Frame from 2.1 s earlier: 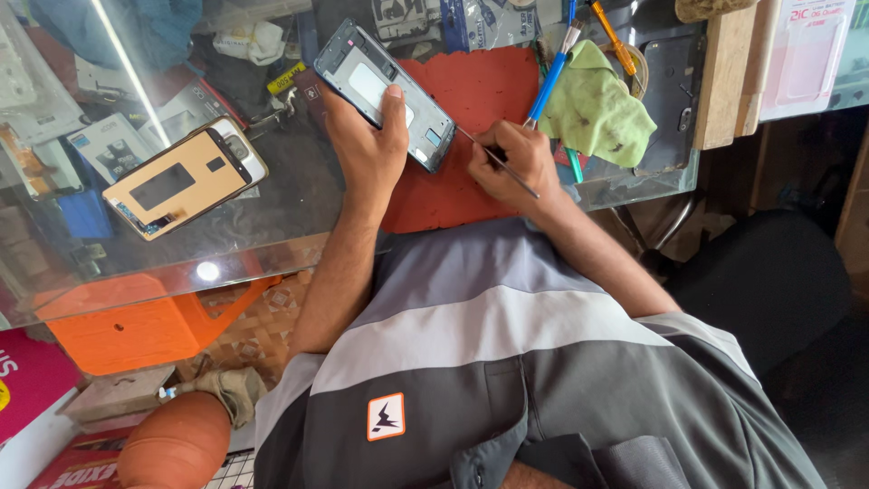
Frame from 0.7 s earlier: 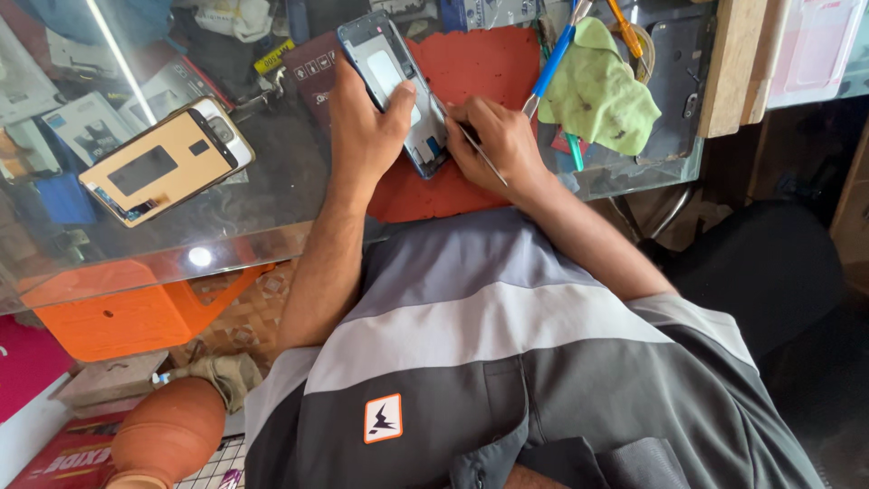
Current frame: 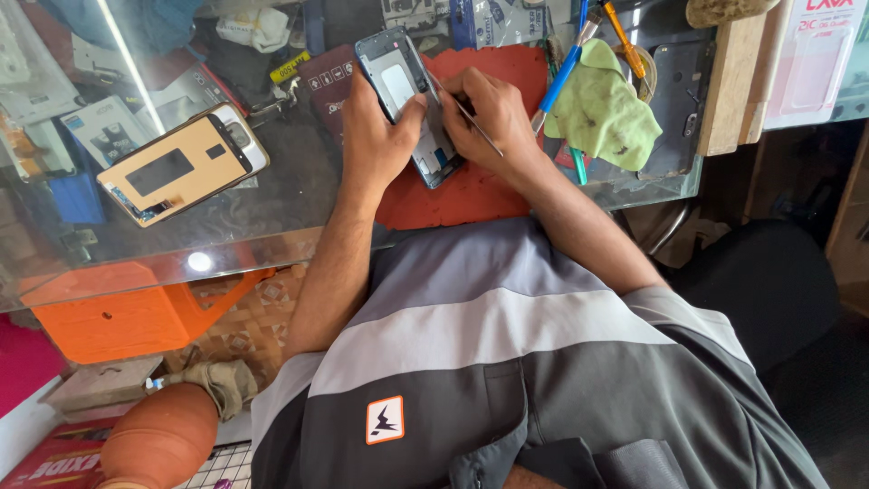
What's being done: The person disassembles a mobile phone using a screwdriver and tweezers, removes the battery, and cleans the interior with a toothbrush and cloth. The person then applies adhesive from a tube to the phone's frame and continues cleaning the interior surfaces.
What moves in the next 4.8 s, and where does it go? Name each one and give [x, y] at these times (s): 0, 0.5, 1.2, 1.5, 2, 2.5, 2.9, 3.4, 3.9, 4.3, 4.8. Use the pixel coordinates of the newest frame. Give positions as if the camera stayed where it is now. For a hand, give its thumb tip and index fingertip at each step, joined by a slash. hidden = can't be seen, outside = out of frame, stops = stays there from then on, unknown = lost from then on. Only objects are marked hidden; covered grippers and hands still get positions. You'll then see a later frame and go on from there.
opened phone frame: [409, 106] [425, 132] [439, 146] stops
metal tweezers: [466, 114] [495, 147] [493, 123] [491, 125] [489, 130] [485, 133] [483, 129] [484, 138] [489, 141] [487, 152] [488, 149]
left hand: [418, 97]/[393, 58] [430, 126]/[423, 84] [440, 123]/[426, 62] [440, 122]/[426, 64] [437, 116]/[425, 59] [436, 116]/[424, 57] [439, 118]/[427, 58] stops
right hand: [440, 95]/[452, 93] [466, 134]/[481, 132] [468, 98]/[476, 97] [466, 104]/[480, 106] [464, 107]/[479, 109] [459, 106]/[471, 107] [455, 109]/[470, 107] [452, 110]/[469, 109] [457, 117]/[469, 114] [461, 123]/[473, 121] [461, 125]/[476, 124]

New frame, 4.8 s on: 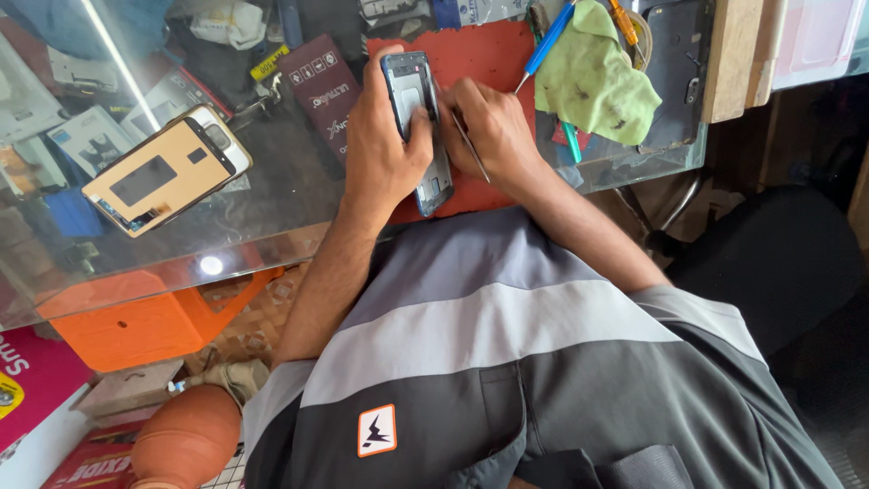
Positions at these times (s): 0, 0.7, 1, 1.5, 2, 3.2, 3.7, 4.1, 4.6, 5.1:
opened phone frame: [417, 132] [418, 129] [406, 127] [421, 131] [429, 126] [418, 117] [403, 138] [423, 132] [417, 127] [407, 152]
metal tweezers: [466, 139] [494, 182] [494, 96] [474, 57] stops
blue-handled pry tool: [550, 38] [550, 38] [573, 8] outside stops
left hand: [417, 107]/[400, 47] [418, 109]/[395, 47] [408, 117]/[373, 49] [428, 129]/[387, 70] [438, 131]/[404, 73] [427, 126]/[392, 76] [408, 133]/[364, 77] [429, 139]/[405, 91] [419, 142]/[398, 83] [409, 135]/[373, 81]
right hand: [440, 114]/[455, 112] [465, 164]/[468, 156] [502, 100]/[479, 64] [461, 105]/[468, 87] [464, 96]/[480, 89] [463, 110]/[481, 95] [459, 113]/[465, 96] [457, 105]/[469, 102] [480, 105]/[484, 98] [471, 121]/[473, 98]

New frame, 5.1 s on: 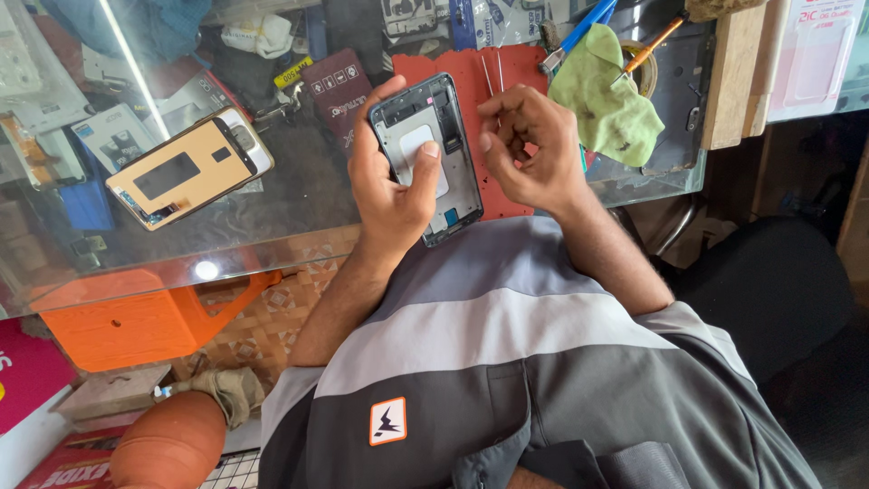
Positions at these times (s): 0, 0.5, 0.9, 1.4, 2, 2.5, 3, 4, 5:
opened phone frame: [426, 158] [431, 155] [423, 146] [439, 145] [431, 146] [439, 135] [410, 145] [391, 147] [402, 151]
metal tweezers: [494, 76] [494, 76] [521, 87] [448, 63] stops
red work mat: [472, 136] [472, 136] [472, 136] [472, 136] [455, 135] [400, 128] [377, 127] stops
green cloth: [606, 98] [606, 98] [606, 98] [606, 98] [606, 98] [606, 98] [606, 98] [606, 98] [580, 99]
yellow T-7000 glue tube: hidden hidden hidden hidden hidden hidden hidden [485, 181] [456, 109]
left hand: [430, 143]/[400, 91] [468, 150]/[413, 83] [462, 135]/[403, 72] [486, 146]/[443, 76] [430, 102]/[434, 76] [446, 106]/[438, 70] [359, 151]/[327, 122] [324, 156]/[320, 161] [398, 161]/[372, 147]
right hand: [487, 133]/[490, 112] [476, 100]/[489, 115] [527, 107]/[523, 87] [507, 117]/[501, 96] [501, 142]/[513, 111] [550, 126]/[551, 105] outside [496, 147]/[488, 132] [525, 118]/[543, 109]

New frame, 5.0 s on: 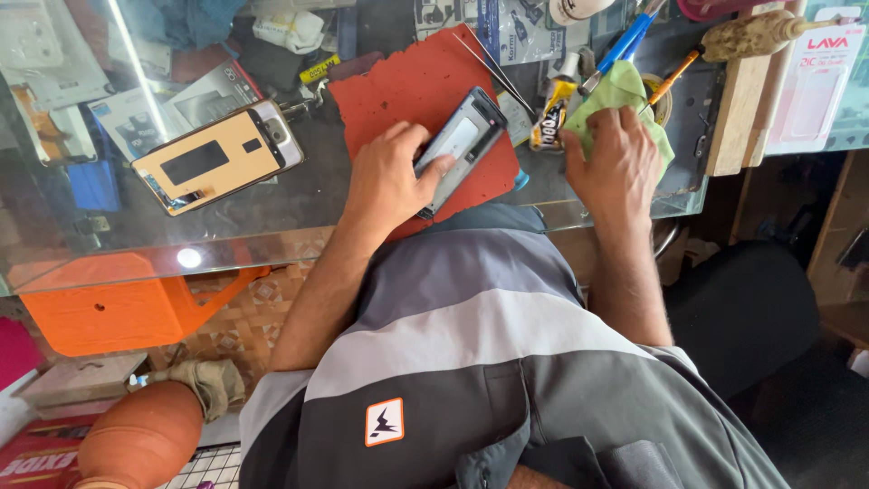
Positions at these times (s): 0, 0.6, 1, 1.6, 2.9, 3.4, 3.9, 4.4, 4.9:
opened phone frame: [454, 149] [411, 129] [412, 135] [405, 130] [406, 123] [399, 134] [411, 178] [412, 176] [409, 170]
green cloth: [621, 115] [642, 126] [637, 101] [632, 117] stops
green toothbrush: hidden hidden hidden [472, 142] [486, 152] [508, 163] [493, 224] [487, 191] [497, 209]
left hand: [449, 158]/[424, 143] [411, 129]/[371, 87] [411, 124]/[373, 95] [403, 116]/[360, 76] [405, 111]/[362, 69] [403, 140]/[358, 112] [418, 178]/[368, 127] [422, 176]/[364, 136] [418, 171]/[362, 133]
right hand: [573, 128]/[592, 121] [584, 84]/[581, 58] [617, 42]/[632, 33] [484, 152]/[457, 114] [469, 159]/[447, 111] [507, 182]/[504, 131] [500, 240]/[479, 198] [494, 218]/[479, 171] [496, 227]/[483, 181]

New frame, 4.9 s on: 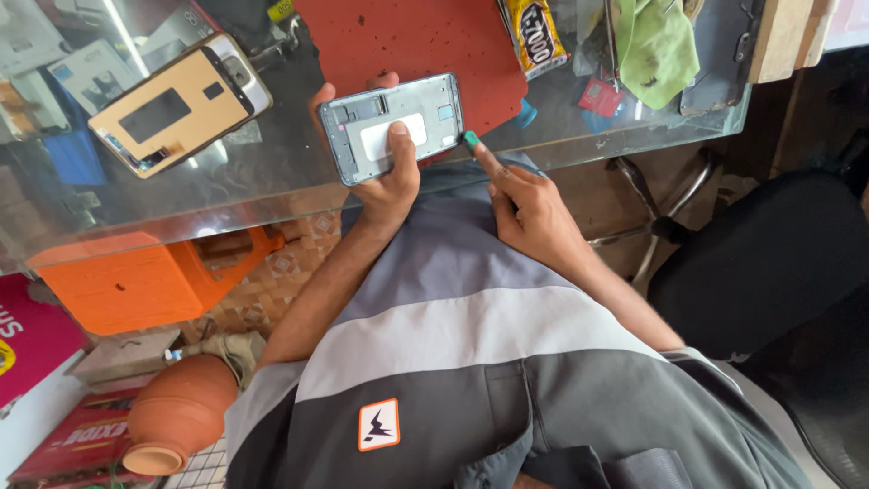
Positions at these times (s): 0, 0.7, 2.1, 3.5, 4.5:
opened phone frame: [391, 129] [393, 131] [391, 126] [373, 81] [369, 81]
green toothbrush: [494, 166] [498, 161] [494, 176] [537, 123] [537, 123]
grimy squeeze bottle: hidden hidden hidden outside [514, 61]
left hand: [402, 130]/[332, 91] [405, 131]/[336, 92] [401, 125]/[329, 84] [408, 105]/[310, 37] [405, 108]/[307, 42]
right hand: [496, 186]/[476, 135] [496, 182]/[482, 131] [499, 192]/[477, 143] outside [505, 88]/[518, 21]

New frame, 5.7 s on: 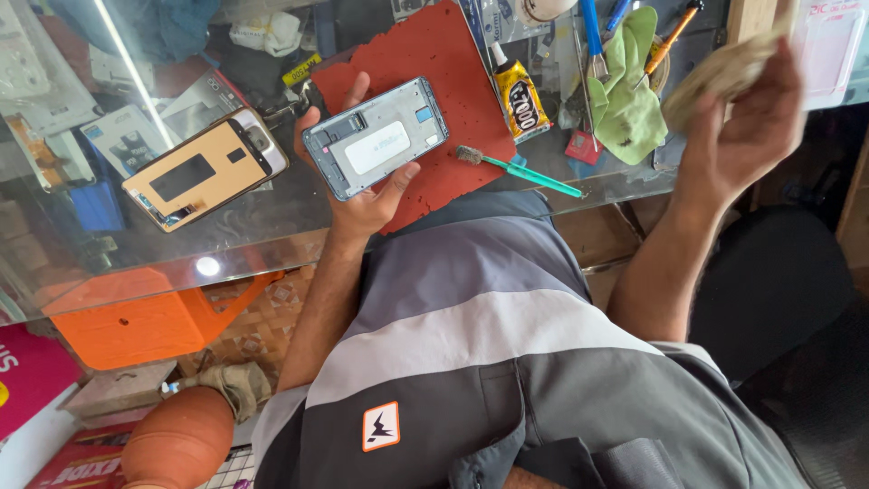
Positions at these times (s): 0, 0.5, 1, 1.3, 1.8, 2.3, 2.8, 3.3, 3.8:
green cloth: [625, 87] [625, 87] [625, 87] [625, 87] [639, 79] [594, 99] stops
green toothbrush: [520, 173] [520, 173] [520, 173] [520, 173] [520, 173] [520, 173] [516, 144] [483, 165] [462, 119]
grimy squeeze bottle: [722, 76] [707, 55] [682, 133] [670, 171] [717, 54] hidden hidden hidden hidden
right hand: [699, 90]/[769, 45] [682, 90]/[720, 87] [631, 168]/[653, 109] [655, 139]/[656, 132] [845, 50]/[787, 45] outside [524, 166]/[527, 147] [495, 183]/[466, 133] [474, 144]/[451, 94]

